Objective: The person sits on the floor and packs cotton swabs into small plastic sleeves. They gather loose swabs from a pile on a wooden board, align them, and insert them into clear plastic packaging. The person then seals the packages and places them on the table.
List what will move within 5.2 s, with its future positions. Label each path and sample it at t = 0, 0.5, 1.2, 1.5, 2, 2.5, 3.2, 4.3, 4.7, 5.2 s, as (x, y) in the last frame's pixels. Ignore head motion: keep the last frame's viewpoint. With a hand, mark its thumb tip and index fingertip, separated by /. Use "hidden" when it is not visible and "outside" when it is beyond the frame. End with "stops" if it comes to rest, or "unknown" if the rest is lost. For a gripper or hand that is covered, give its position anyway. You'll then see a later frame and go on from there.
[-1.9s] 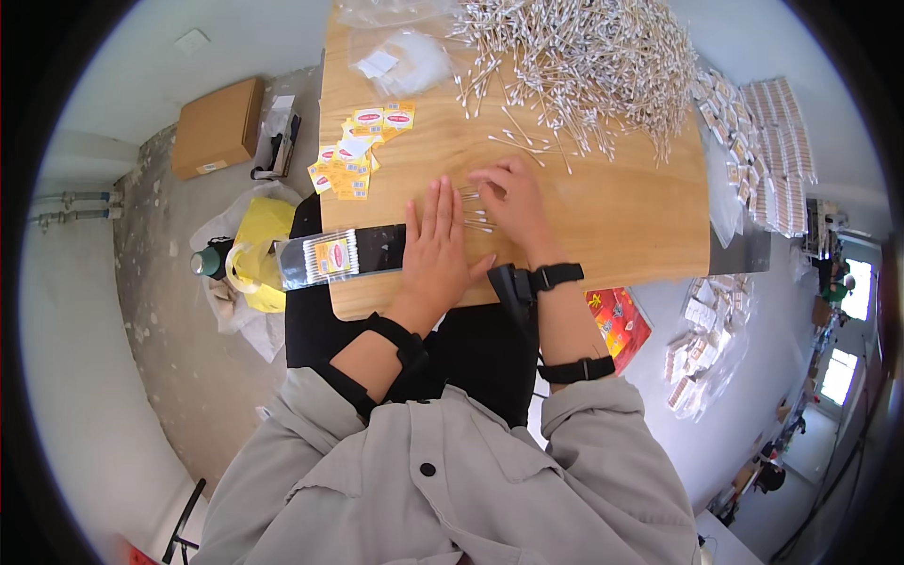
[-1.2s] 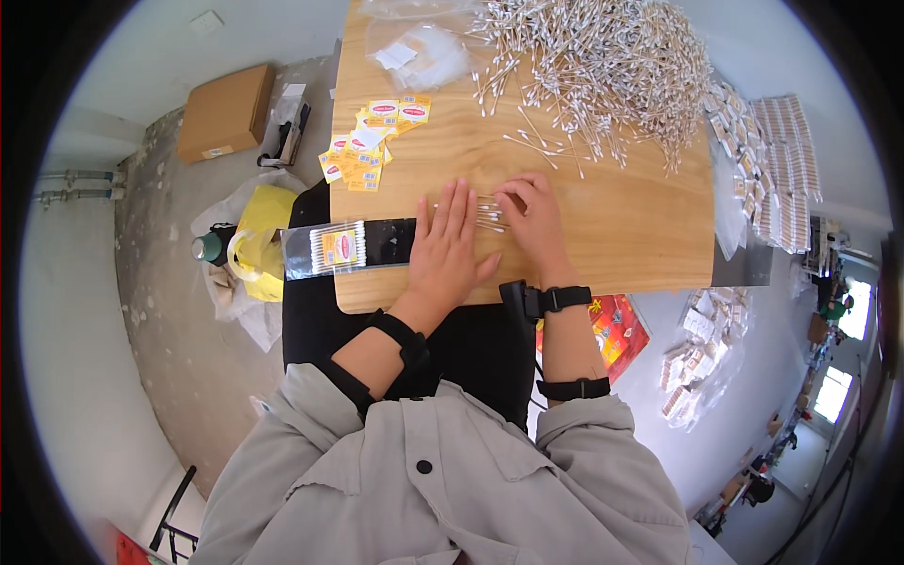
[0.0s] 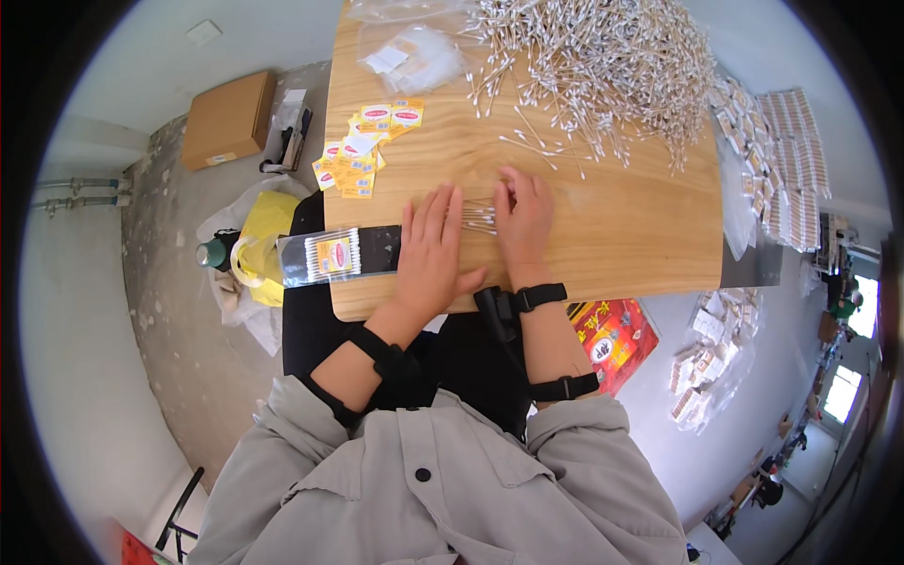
left hand: (479, 263)/(458, 192) (457, 202)/(465, 184) (418, 262)/(425, 247) (398, 285)/(407, 273) (403, 317)/(410, 308) (406, 326)/(411, 317) (407, 307)/(407, 267) (470, 259)/(419, 189) (487, 263)/(462, 193) unknown
right hand: (500, 185)/(503, 172) (497, 184)/(502, 171) (687, 186)/(682, 166) (819, 482)/(856, 431) (654, 472)/(652, 406) (625, 468)/(616, 396) (809, 517)/(841, 482) (537, 192)/(530, 170) (537, 174)/(555, 158) (507, 203)/(512, 195)

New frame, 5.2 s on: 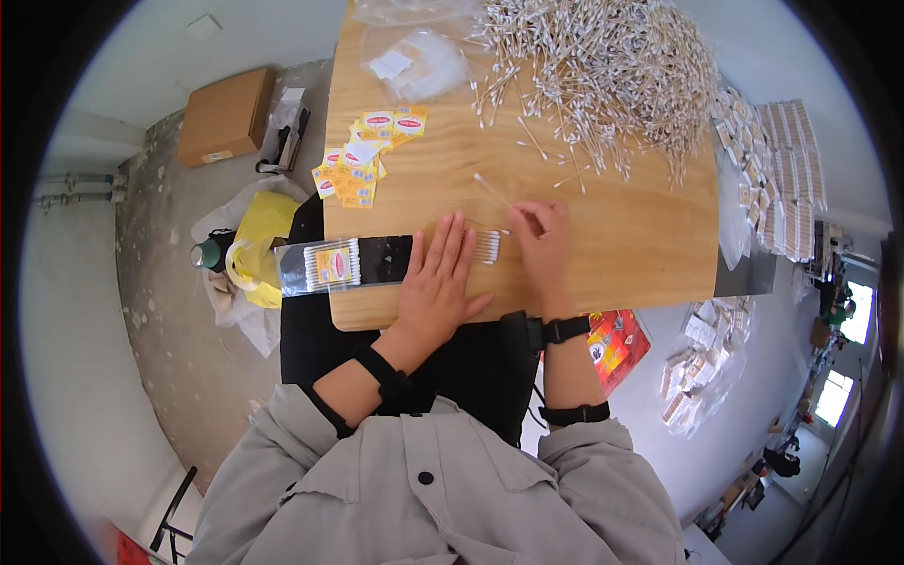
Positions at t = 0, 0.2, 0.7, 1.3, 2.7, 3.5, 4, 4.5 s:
first bunch of cotton swabs: (472, 239) (474, 244) (473, 242) (474, 242) (462, 246) (456, 247) (456, 250) (403, 259)
right hand: (508, 215)/(514, 207) (516, 212)/(519, 204) (518, 167)/(522, 162) (519, 233)/(526, 224) (523, 216)/(507, 192) (503, 211)/(506, 197) (526, 194)/(521, 184) (434, 222)/(429, 200)

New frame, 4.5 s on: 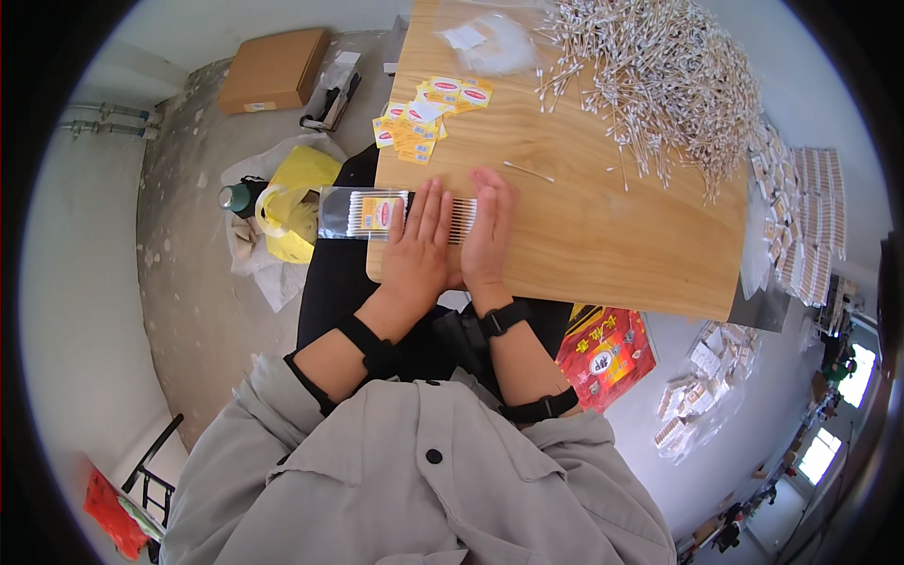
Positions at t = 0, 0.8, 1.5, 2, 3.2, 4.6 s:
clear swab sleeve with yellow label and black insert: (373, 213) (373, 213) (373, 213) (377, 212) (391, 216) (382, 213)
first bunch of cotton swabs: (451, 219) (442, 218) (438, 217) (441, 216) (426, 217) (403, 215)
left hand: (463, 260)/(443, 193) (469, 262)/(446, 192) (376, 216)/(324, 169) (386, 211)/(334, 161) (363, 190)/(371, 200) (361, 191)/(368, 201)
right hand: (484, 191)/(481, 170) (475, 184)/(486, 154) (479, 182)/(481, 154) (482, 184)/(482, 154) (462, 182)/(464, 154) (424, 193)/(433, 167)

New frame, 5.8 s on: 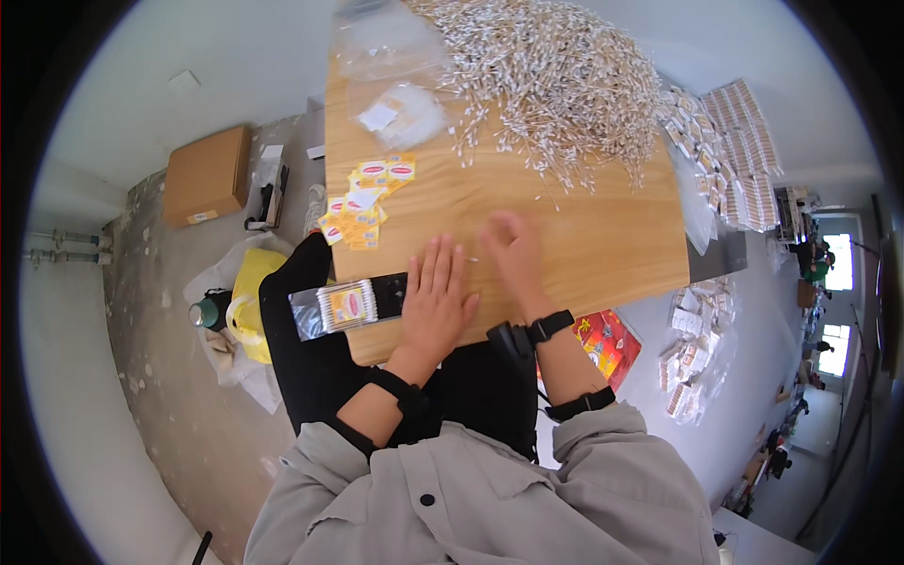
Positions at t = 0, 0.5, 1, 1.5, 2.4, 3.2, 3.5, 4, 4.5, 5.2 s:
second bunch of cotton swabs: hidden (517, 190) (449, 250) (459, 254) (473, 259) (474, 254) (478, 260) stops
left hand: (472, 298)/(460, 248) (473, 300)/(462, 253) (477, 298)/(467, 252) (476, 298)/(463, 248) (476, 298)/(454, 244) (493, 298)/(467, 243) (484, 298)/(478, 240) (498, 330)/(478, 265) (495, 317)/(477, 251) (491, 327)/(475, 258)
right hand: (482, 233)/(491, 218) (524, 205)/(530, 202) (479, 234)/(477, 218) (467, 226)/(464, 218) (521, 219)/(515, 210) (497, 263)/(500, 253) (500, 236)/(504, 220) (483, 243)/(487, 231) (496, 247)/(505, 234) (481, 244)/(484, 242)

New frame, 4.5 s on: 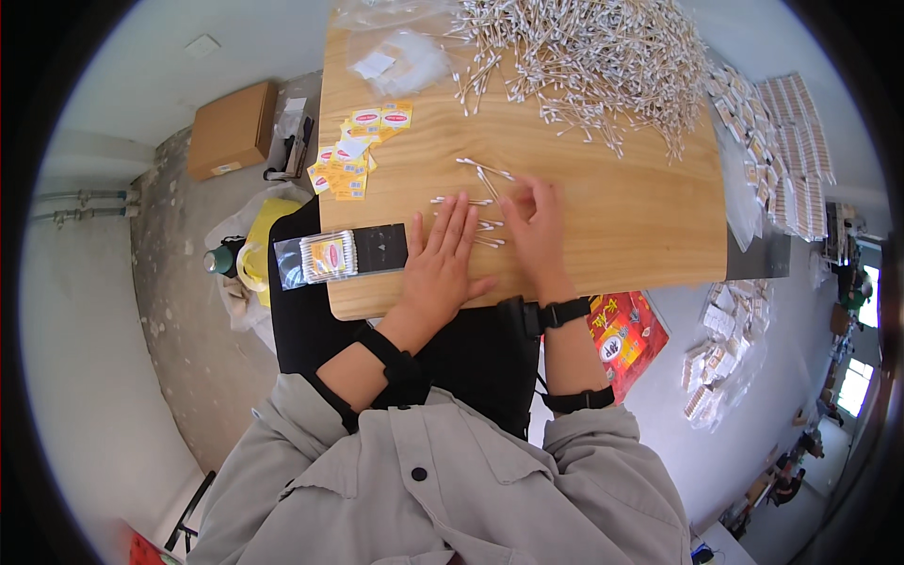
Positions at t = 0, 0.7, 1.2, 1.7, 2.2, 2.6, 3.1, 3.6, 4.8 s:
left hand: (492, 282)/(473, 207) (486, 292)/(470, 214) (484, 287)/(473, 208) (489, 272)/(470, 190) (468, 266)/(428, 188) (479, 273)/(442, 192) (473, 276)/(443, 196) (466, 273)/(451, 202) (483, 278)/(447, 194)
right hand: (497, 204)/(509, 191) (481, 200)/(485, 198) (485, 185)/(488, 183) (541, 178)/(529, 166) (532, 200)/(522, 179) (537, 201)/(522, 177) (529, 200)/(512, 177) (465, 151)/(484, 135) (507, 179)/(498, 167)

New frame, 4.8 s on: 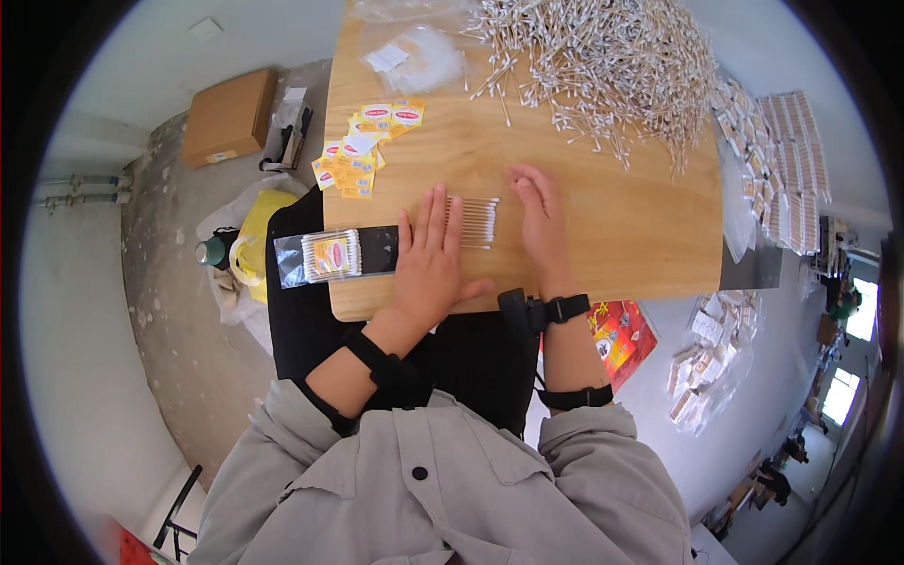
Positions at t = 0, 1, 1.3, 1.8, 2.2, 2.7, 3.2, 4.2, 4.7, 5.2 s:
clear swab sleeve with yellow label and black insert: (329, 254) (329, 254) (329, 254) (329, 254) (329, 254) (333, 253) (344, 250) stops
second bunch of cotton swabs: (470, 222) (437, 240) (406, 245) (403, 245) (399, 247) (397, 246) (400, 245) (378, 249) (370, 250) (380, 246)
left hand: (486, 282)/(456, 197) (459, 289)/(426, 214) (433, 294)/(389, 222) (435, 293)/(394, 223) (442, 301)/(403, 231) (306, 246)/(269, 228) (307, 231)/(315, 234) (309, 230)/(320, 237) (307, 230)/(317, 237) (301, 230)/(313, 236)
right hand: (516, 185)/(507, 172) (489, 211)/(473, 188) (443, 214)/(441, 191) (432, 207)/(432, 177) (431, 209)/(427, 175) (423, 203)/(419, 175) (427, 203)/(425, 176) (402, 204)/(399, 177) (392, 207)/(387, 181) (429, 215)/(431, 190)

